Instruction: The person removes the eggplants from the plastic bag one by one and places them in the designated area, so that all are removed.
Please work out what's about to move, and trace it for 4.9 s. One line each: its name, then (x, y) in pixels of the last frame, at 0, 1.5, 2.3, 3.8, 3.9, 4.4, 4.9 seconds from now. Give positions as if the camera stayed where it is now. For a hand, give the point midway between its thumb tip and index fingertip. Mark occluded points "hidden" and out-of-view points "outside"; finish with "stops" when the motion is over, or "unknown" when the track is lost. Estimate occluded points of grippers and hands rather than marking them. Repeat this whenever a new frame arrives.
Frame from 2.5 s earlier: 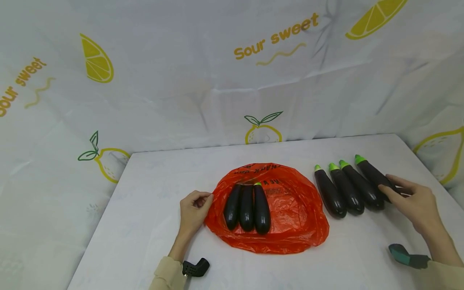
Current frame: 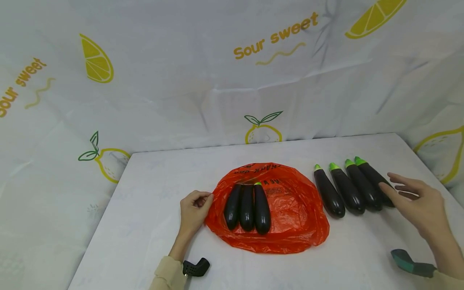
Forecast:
right hand: (392, 180) (317, 195) (284, 206) (270, 212) (271, 212) (275, 216) (276, 220)

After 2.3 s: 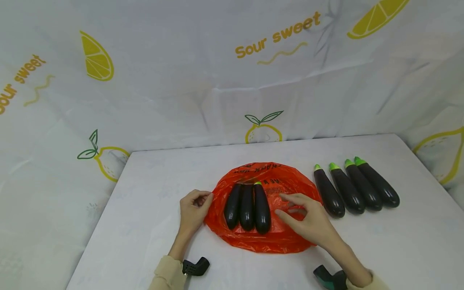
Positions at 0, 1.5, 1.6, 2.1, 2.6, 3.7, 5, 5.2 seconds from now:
dark purple eggplant: (262, 209) (263, 209) (264, 208) (267, 210) (269, 213) (280, 208) (339, 173) (353, 171)
right hand: (284, 206) (270, 211) (271, 212) (275, 216) (276, 220) (289, 215) (355, 183) (367, 179)

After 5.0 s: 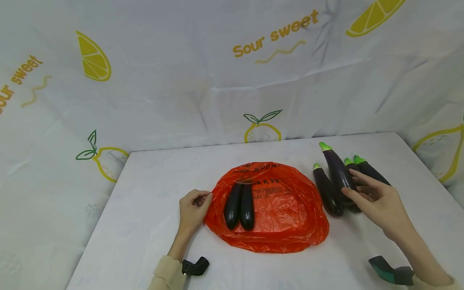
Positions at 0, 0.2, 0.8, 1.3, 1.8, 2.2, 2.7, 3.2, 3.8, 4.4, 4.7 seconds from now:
dark purple eggplant: (339, 172) (354, 169) (392, 164) (403, 169) (398, 176) (396, 178) stops
right hand: (354, 181) (366, 178) (400, 170) (419, 172) (419, 180) (414, 181) (413, 183) (417, 182) (409, 178) (373, 178) (357, 181)

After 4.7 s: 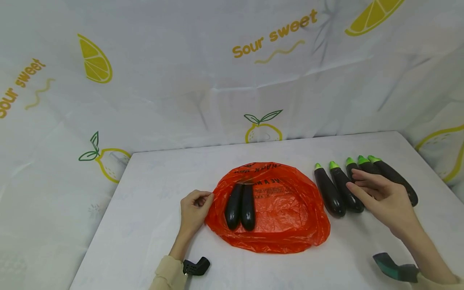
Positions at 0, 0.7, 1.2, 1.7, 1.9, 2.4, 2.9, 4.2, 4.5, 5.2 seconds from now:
dark purple eggplant: (248, 207) (248, 207) (248, 207) (248, 207) (248, 207) (248, 207) (248, 207) (255, 210) (257, 213) (268, 216)
right hand: (358, 181) (332, 188) (310, 192) (287, 197) (276, 201) (256, 206) (253, 206) (260, 212) (263, 216) (273, 221)

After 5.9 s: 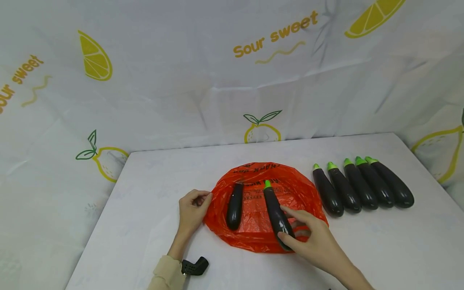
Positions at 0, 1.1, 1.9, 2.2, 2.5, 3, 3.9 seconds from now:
dark purple eggplant: (279, 217) (316, 222) (351, 237) (367, 245) (376, 254) (372, 255) (367, 250)
right hand: (285, 223) (324, 230) (358, 247) (375, 253) (384, 262) (382, 265) (375, 261)

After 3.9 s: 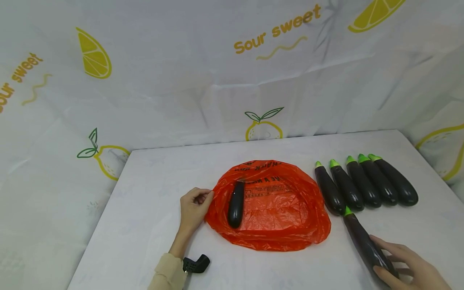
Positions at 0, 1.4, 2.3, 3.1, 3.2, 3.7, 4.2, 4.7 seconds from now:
right hand: (378, 259) (355, 231) (312, 216) (264, 214) (261, 213) (248, 207) (243, 206) (241, 205)

